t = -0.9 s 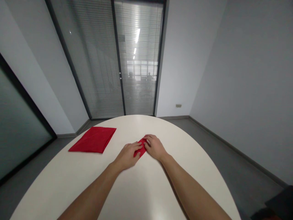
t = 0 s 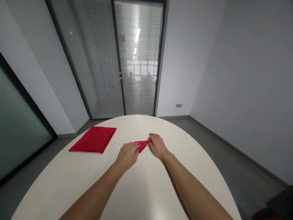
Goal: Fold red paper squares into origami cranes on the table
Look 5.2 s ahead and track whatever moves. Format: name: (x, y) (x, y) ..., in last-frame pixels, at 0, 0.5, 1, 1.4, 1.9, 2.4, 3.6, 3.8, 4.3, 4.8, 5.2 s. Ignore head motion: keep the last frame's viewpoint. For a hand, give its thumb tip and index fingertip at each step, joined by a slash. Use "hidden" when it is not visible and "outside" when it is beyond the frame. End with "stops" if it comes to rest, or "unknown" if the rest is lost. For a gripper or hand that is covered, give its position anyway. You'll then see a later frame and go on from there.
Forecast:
left hand: (137, 150)/(143, 147) (137, 150)/(143, 145) (139, 150)/(140, 142) (138, 149)/(139, 142) (139, 152)/(141, 142) (136, 148)/(132, 140) (135, 148)/(140, 141) (138, 147)/(141, 143) (136, 147)/(139, 146) (134, 146)/(137, 145) (134, 145)/(136, 145)
right hand: (151, 142)/(148, 141) (151, 139)/(147, 138) (142, 147)/(142, 138) (143, 146)/(143, 137) (141, 148)/(138, 139) (140, 147)/(139, 139) (140, 150)/(138, 143) (141, 149)/(138, 142) (144, 145)/(141, 147) stops

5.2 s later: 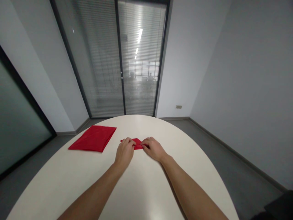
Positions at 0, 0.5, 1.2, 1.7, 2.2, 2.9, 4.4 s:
left hand: (133, 145)/(136, 146) (136, 147)/(138, 145) (139, 150)/(140, 144) (142, 155)/(141, 142) (142, 155)/(143, 144) (141, 153)/(144, 147) (144, 160)/(146, 158)
right hand: (144, 146)/(140, 146) (145, 147)/(140, 148) (146, 144)/(142, 142) (147, 144)/(142, 142) (147, 143)/(143, 137) (146, 143)/(143, 139) (144, 144)/(141, 141)

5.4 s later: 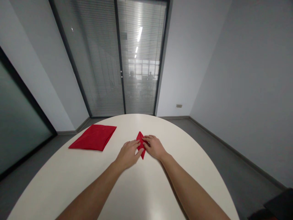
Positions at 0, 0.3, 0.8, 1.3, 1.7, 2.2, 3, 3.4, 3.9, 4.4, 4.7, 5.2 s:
left hand: (142, 149)/(143, 145) (139, 149)/(142, 143) (141, 148)/(142, 146) (141, 149)/(142, 147) (140, 150)/(143, 146) (141, 154)/(147, 150) (140, 148)/(137, 147) (136, 146)/(136, 146) (139, 147)/(138, 144) (136, 144)/(138, 143) (136, 143)/(136, 142) (135, 142)/(136, 141)

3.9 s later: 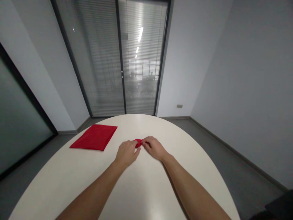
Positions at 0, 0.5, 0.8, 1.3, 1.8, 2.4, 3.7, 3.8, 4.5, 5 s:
left hand: (139, 147)/(138, 144) (136, 144)/(138, 143) (136, 143)/(137, 142) (135, 141)/(137, 141) (135, 142)/(135, 141) (135, 144)/(135, 141) (136, 144)/(137, 146) (135, 144)/(137, 146) (135, 146)/(138, 146) (137, 149)/(141, 151)
right hand: (144, 143)/(141, 144) (144, 145)/(141, 144) (144, 142)/(142, 142) (143, 142)/(142, 140) (144, 142)/(145, 140) (142, 145)/(140, 143) stops

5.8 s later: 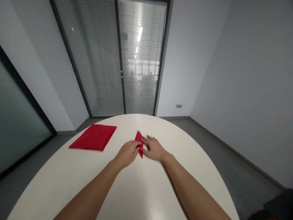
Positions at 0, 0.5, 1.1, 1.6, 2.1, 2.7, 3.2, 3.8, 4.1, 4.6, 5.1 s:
left hand: (138, 147)/(142, 145) (138, 147)/(140, 145) (137, 146)/(138, 146) (134, 144)/(136, 145) (134, 143)/(136, 144) (131, 144)/(136, 143) (138, 149)/(140, 142) (136, 146)/(131, 140) (136, 147)/(135, 137) (139, 148)/(135, 139) (137, 147)/(132, 136)
right hand: (142, 150)/(140, 140) (143, 154)/(139, 142) (143, 147)/(141, 148) (146, 146)/(141, 146) (145, 146)/(140, 147) (140, 149)/(135, 148) (144, 145)/(138, 144) (144, 145)/(139, 144) (144, 145)/(140, 145) (141, 147)/(136, 147) (140, 147)/(136, 146)

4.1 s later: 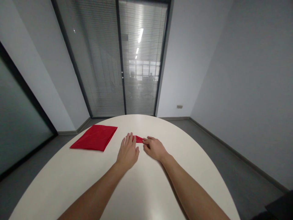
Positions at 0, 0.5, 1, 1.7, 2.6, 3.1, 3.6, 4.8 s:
left hand: (137, 147)/(135, 137) (139, 148)/(136, 139) (137, 148)/(133, 136) (137, 147)/(137, 139) (136, 147)/(139, 141) (135, 146)/(139, 142) (135, 144)/(137, 144) (134, 141)/(136, 140)
right hand: (145, 145)/(141, 145) (142, 148)/(137, 147) (141, 148)/(136, 146) (139, 147)/(140, 139) (141, 145)/(139, 142) (141, 143)/(139, 146) (140, 143)/(137, 145) (141, 141)/(137, 141)

